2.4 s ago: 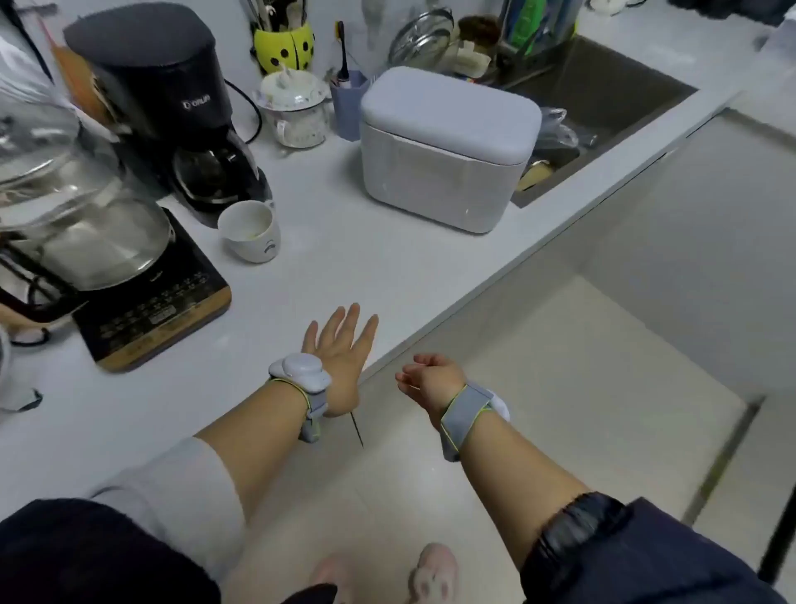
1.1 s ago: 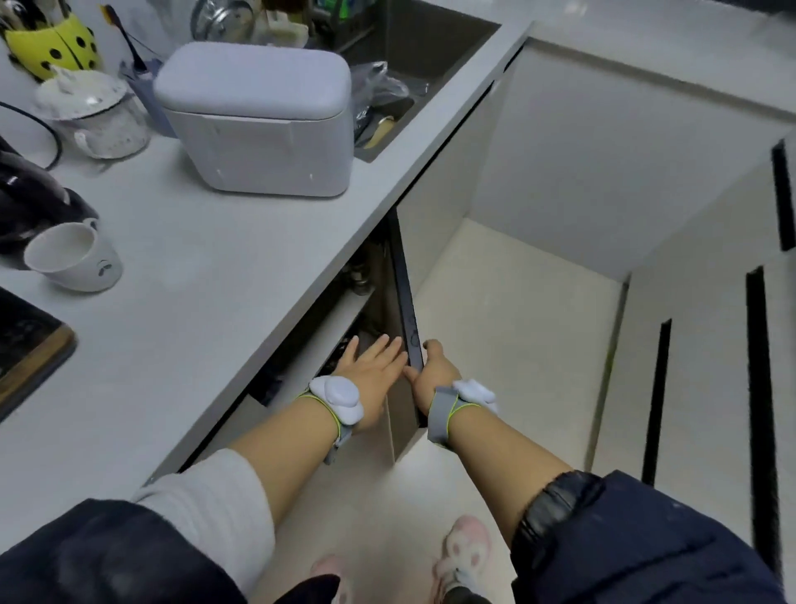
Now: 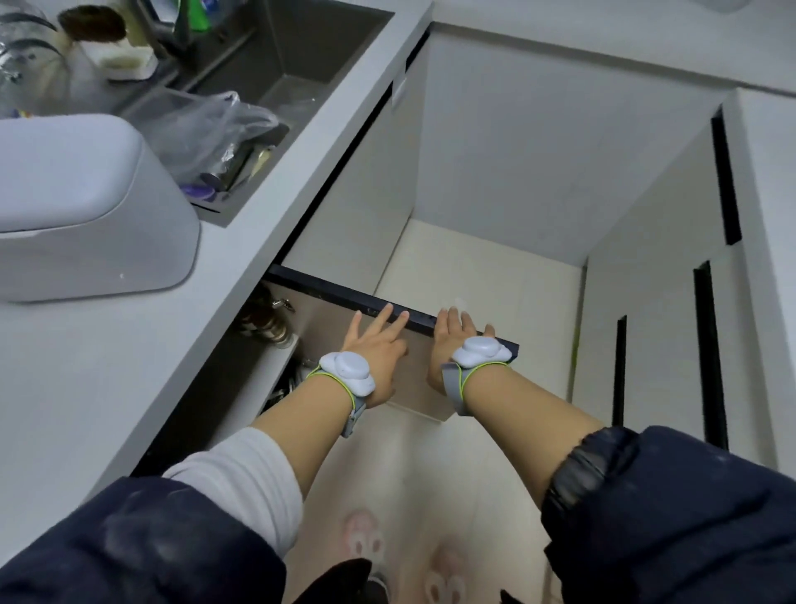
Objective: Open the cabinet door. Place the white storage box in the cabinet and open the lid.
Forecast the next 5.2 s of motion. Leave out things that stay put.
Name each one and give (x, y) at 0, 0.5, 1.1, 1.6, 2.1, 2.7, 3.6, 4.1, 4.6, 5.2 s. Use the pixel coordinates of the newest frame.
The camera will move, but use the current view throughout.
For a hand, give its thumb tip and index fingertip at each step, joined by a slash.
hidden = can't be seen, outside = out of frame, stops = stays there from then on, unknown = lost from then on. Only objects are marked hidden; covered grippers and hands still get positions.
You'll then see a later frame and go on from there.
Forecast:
beige cabinet door: (398, 351) (380, 341) (423, 257) stops
white storage box with hinged lid: (81, 209) (81, 209) (62, 211) (71, 240) (68, 276) (212, 403) (346, 472) (353, 449) (345, 446) (343, 456)
left hand: (387, 376)/(400, 353) (292, 303)/(298, 271) outside outside outside (124, 467)/(57, 414) (331, 481)/(310, 458) (342, 447)/(330, 432) (342, 449)/(328, 440) (312, 440)/(327, 443)
right hand: (437, 356)/(445, 312) (307, 305)/(317, 280) (83, 143)/(105, 121) (45, 153)/(68, 172) (23, 208)/(65, 209) (236, 419)/(250, 380) (357, 468)/(362, 451) (361, 445)/(365, 439) (351, 440)/(354, 428) (323, 454)/(326, 454)

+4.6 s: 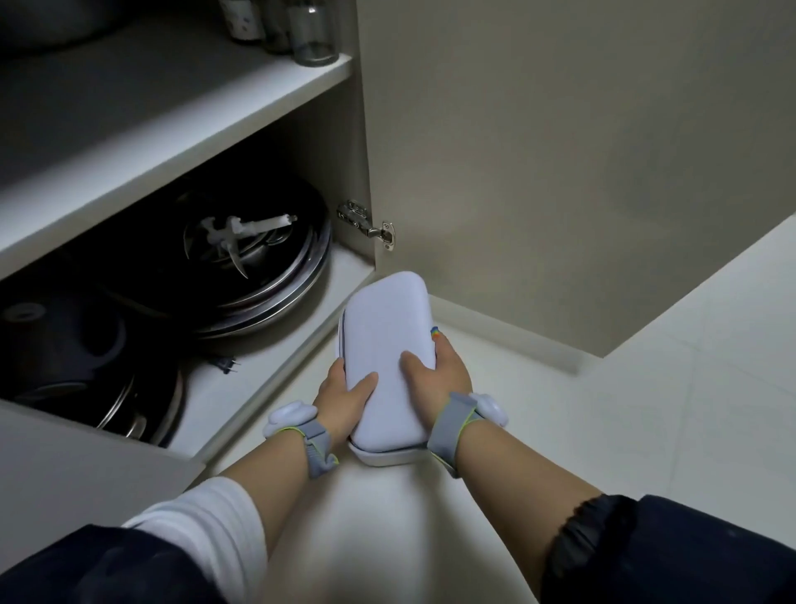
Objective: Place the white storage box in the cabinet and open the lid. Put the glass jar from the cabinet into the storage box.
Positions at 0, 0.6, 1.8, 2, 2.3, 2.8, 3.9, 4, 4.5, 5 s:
small glass jar with gold lid: (313, 31) (313, 31) (313, 31) (313, 31) (313, 31) (313, 31) hidden hidden (295, 14) hidden
left hand: (379, 372)/(353, 360) (322, 341)/(351, 358) (399, 382)/(418, 365) (420, 386)/(447, 368) (356, 392)/(352, 354) (368, 276)/(373, 245) (290, 129)/(273, 91) (290, 131)/(276, 89) (247, 10)/outside outside
right hand: (407, 352)/(415, 338) (337, 356)/(345, 356) (452, 359)/(459, 380) (425, 339)/(449, 343) (453, 374)/(455, 358) (371, 251)/(366, 226) outside outside outside outside

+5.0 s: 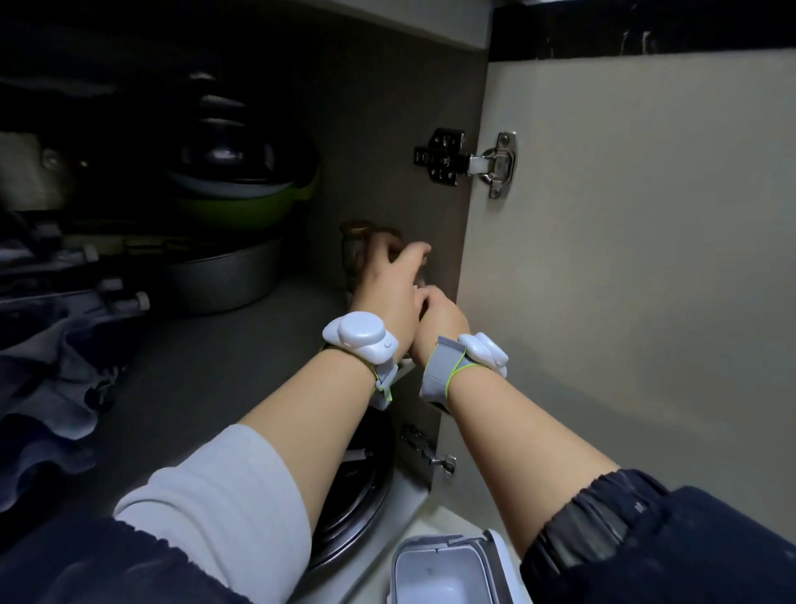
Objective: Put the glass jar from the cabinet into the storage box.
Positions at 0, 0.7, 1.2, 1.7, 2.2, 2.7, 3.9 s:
small glass jar with gold lid: (415, 268) (461, 435) outside outside outside outside outside
left hand: (410, 292)/(426, 248) (486, 484)/(465, 414) outside outside outside outside/(449, 590) outside
right hand: (415, 312)/(410, 310) (452, 482)/(453, 471) outside outside outside outside outside

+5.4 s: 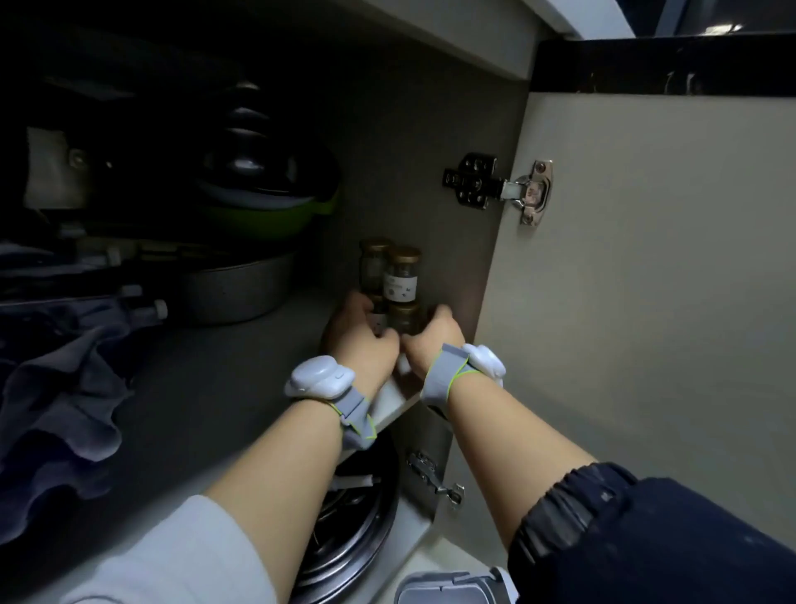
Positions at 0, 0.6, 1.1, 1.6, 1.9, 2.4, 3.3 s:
small glass jar with gold lid: (403, 320) hidden hidden (488, 571) outside outside outside
small glass jar with gold lid: (400, 275) (413, 288) (425, 300) (496, 498) outside outside outside
left hand: (387, 325)/(374, 307) (418, 279)/(417, 249) (437, 316)/(430, 270) (529, 516)/(487, 458) outside/(467, 578) outside outside
right hand: (396, 331)/(421, 323) (410, 304)/(412, 300) (411, 331)/(399, 329) (475, 585)/(480, 541) outside outside outside

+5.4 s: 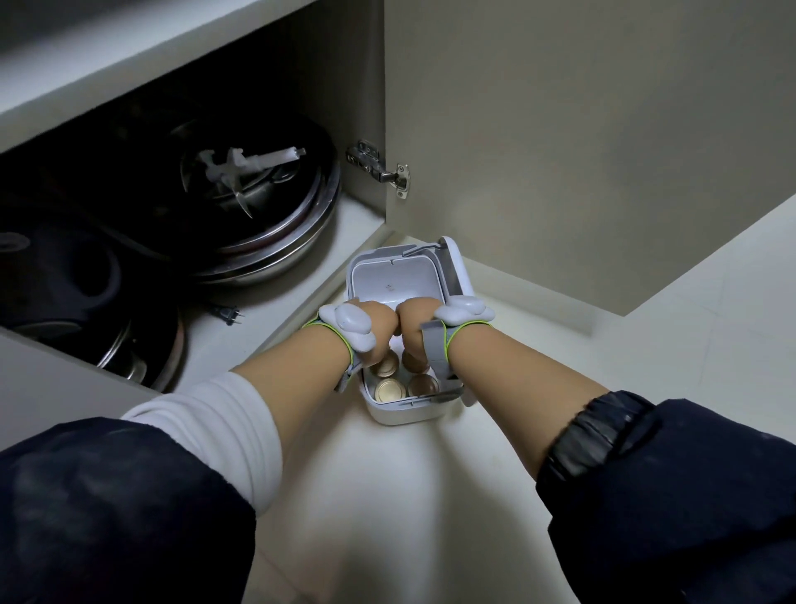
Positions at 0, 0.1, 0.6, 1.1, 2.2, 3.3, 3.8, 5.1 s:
small glass jar with gold lid: hidden hidden outside outside outside outside (414, 215) (409, 323)
small glass jar with gold lid: hidden hidden outside outside outside outside (401, 133) (387, 297)
left hand: (382, 341)/(391, 340) (379, 314)/(389, 310) outside outside outside outside (421, 171)/(397, 155) (393, 306)/(386, 289)
right hand: (405, 342)/(399, 337) (407, 313)/(393, 310) (408, 18)/outside outside outside outside (397, 214)/(401, 176) (408, 319)/(404, 309)

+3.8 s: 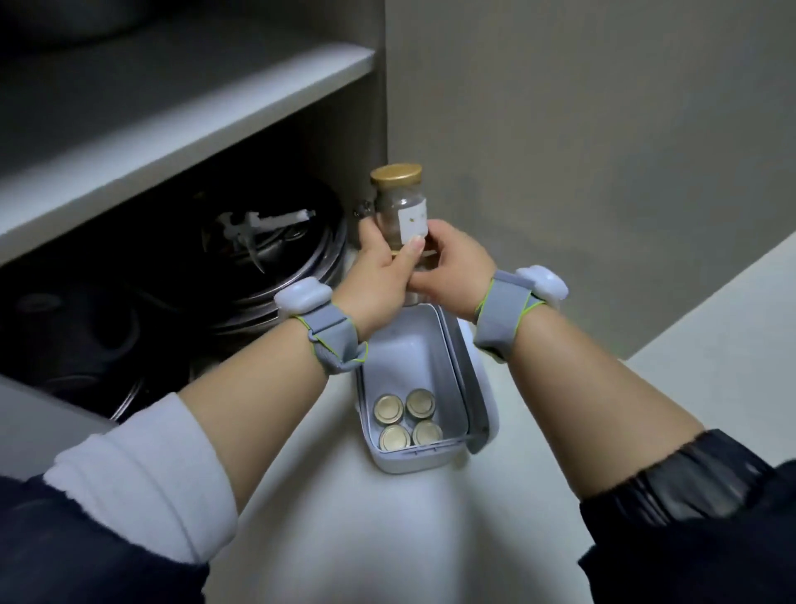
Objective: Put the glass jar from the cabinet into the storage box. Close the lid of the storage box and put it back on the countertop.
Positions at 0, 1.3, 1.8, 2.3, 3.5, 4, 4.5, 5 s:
small glass jar with gold lid: (414, 274) (412, 370) (417, 379) (416, 382) (417, 378) (417, 378) hidden hidden
small glass jar with gold lid: (400, 207) (390, 347) (391, 375) (393, 378) (384, 382) (384, 382) (384, 382) hidden
left hand: (420, 235)/(398, 220) (397, 355)/(390, 338) (386, 381)/(392, 361) (386, 368)/(387, 365) (382, 359)/(359, 310) (380, 341)/(363, 338) (363, 324)/(354, 333) (361, 321)/(363, 341)
right hand: (398, 273)/(402, 238) (411, 366)/(408, 356) (412, 364)/(406, 359) (414, 377)/(412, 369) (452, 291)/(464, 296) (447, 343)/(435, 380) (443, 335)/(435, 369) (428, 338)/(458, 347)

